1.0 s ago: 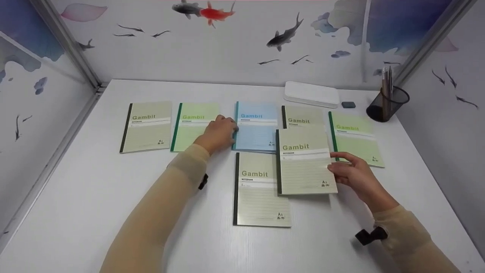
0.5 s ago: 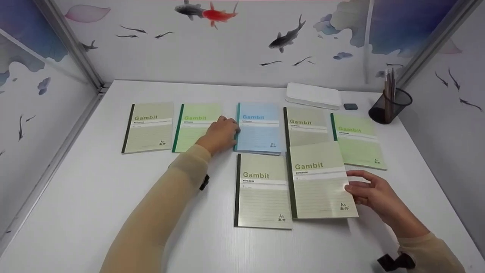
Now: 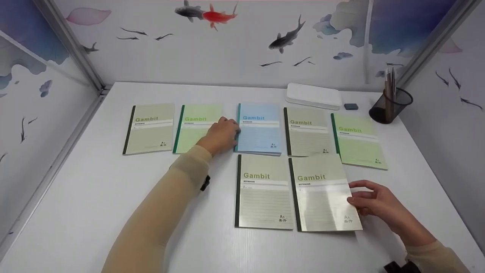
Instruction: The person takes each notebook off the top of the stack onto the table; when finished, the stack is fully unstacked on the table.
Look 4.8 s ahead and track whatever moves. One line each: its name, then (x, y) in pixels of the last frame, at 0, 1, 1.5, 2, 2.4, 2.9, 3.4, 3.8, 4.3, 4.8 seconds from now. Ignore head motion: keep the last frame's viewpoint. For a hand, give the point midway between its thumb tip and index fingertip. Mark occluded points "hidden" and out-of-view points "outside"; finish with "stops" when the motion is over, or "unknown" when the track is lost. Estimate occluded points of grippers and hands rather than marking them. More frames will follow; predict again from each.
right hand: (348, 193) (334, 191) (299, 158) (282, 136) stops

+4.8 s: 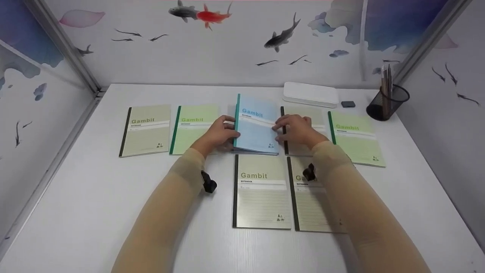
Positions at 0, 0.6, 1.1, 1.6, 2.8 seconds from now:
blue Gambit notebook: (257, 124) (244, 121) (232, 136) (207, 165) (201, 190)
left hand: (242, 128) (229, 127) (214, 141) (187, 172) (181, 193)

